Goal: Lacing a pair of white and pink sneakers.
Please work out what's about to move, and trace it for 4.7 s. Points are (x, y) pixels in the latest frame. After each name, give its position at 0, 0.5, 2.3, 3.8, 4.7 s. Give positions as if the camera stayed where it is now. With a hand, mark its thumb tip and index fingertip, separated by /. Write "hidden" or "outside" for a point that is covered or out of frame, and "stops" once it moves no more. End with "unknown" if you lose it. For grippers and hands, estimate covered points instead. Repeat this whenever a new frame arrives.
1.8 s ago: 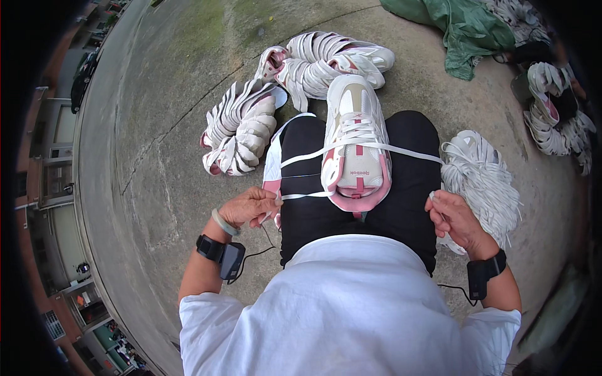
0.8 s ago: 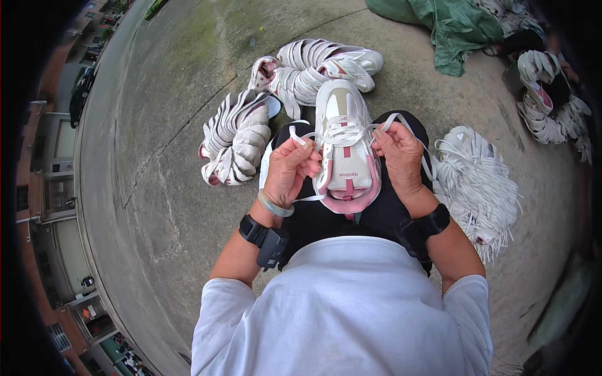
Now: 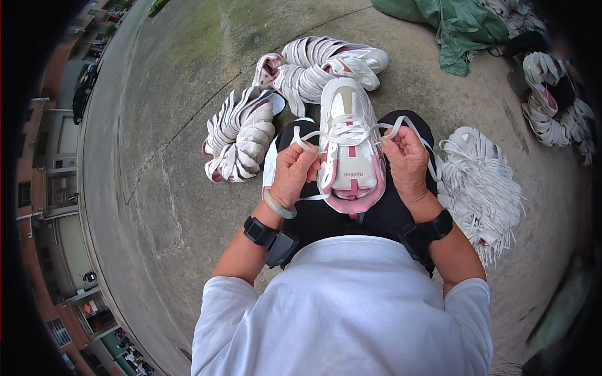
white shoelace: (350, 133) (350, 133) (346, 124) (351, 138) (363, 135)
left hand: (315, 148)/(320, 157) (314, 148)/(319, 157) (340, 155)/(343, 140) (331, 131)/(333, 142) (358, 153)/(357, 145)
right hand: (384, 139)/(385, 134) (381, 140)/(383, 135) (348, 149)/(350, 146) (432, 177)/(433, 175) (375, 159)/(369, 141)

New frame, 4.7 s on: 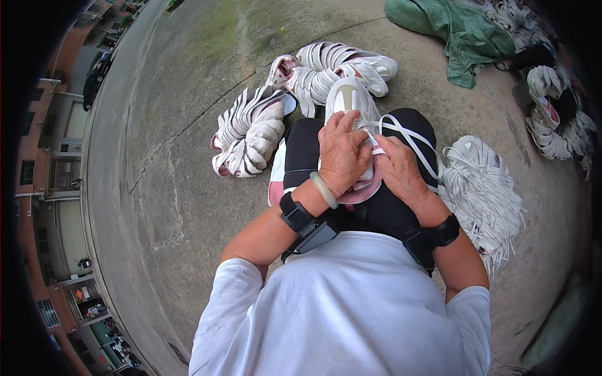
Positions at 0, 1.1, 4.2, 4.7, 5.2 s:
white shoelace: (371, 131) (356, 136) (353, 135) (352, 128) (353, 133)
left hand: (365, 147)/(365, 139) (287, 160)/(283, 154) (144, 30)/(157, 18) (103, 99)/(103, 96) (114, 109)/(119, 103)

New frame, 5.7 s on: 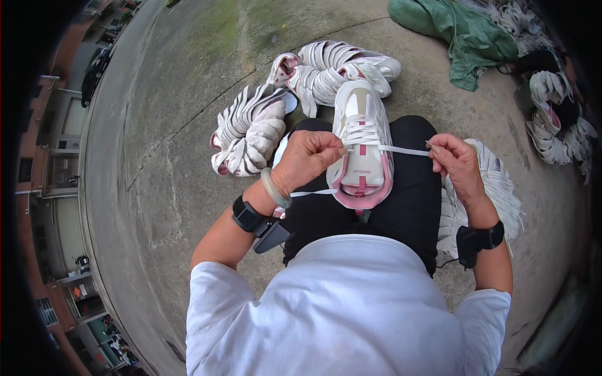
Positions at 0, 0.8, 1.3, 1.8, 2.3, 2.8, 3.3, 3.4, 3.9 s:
white shoelace: (362, 135) (366, 136) (365, 131) (372, 131) (373, 131) (373, 137) (362, 135) stops
left hand: (341, 152)/(340, 154) (347, 159)/(349, 152) (346, 160)/(353, 155) (359, 156)/(364, 150) (359, 159)/(364, 149) (354, 161)/(359, 152) (319, 128)/(315, 122) (322, 128)/(317, 124) (346, 158)/(346, 142)
right hand: (436, 146)/(431, 143) (414, 149)/(407, 145) (376, 160)/(374, 149) (375, 156)/(374, 150) (377, 154)/(378, 148) (411, 165)/(410, 160) (430, 168)/(427, 163) (467, 185)/(466, 177) (495, 189)/(497, 183)

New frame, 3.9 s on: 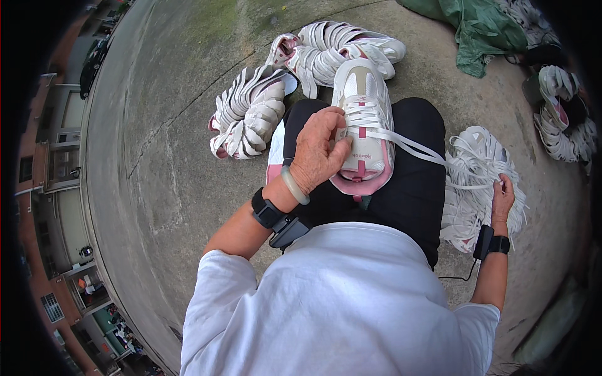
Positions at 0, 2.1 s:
left hand: (344, 141)/(343, 125) (469, 229)/(482, 229)

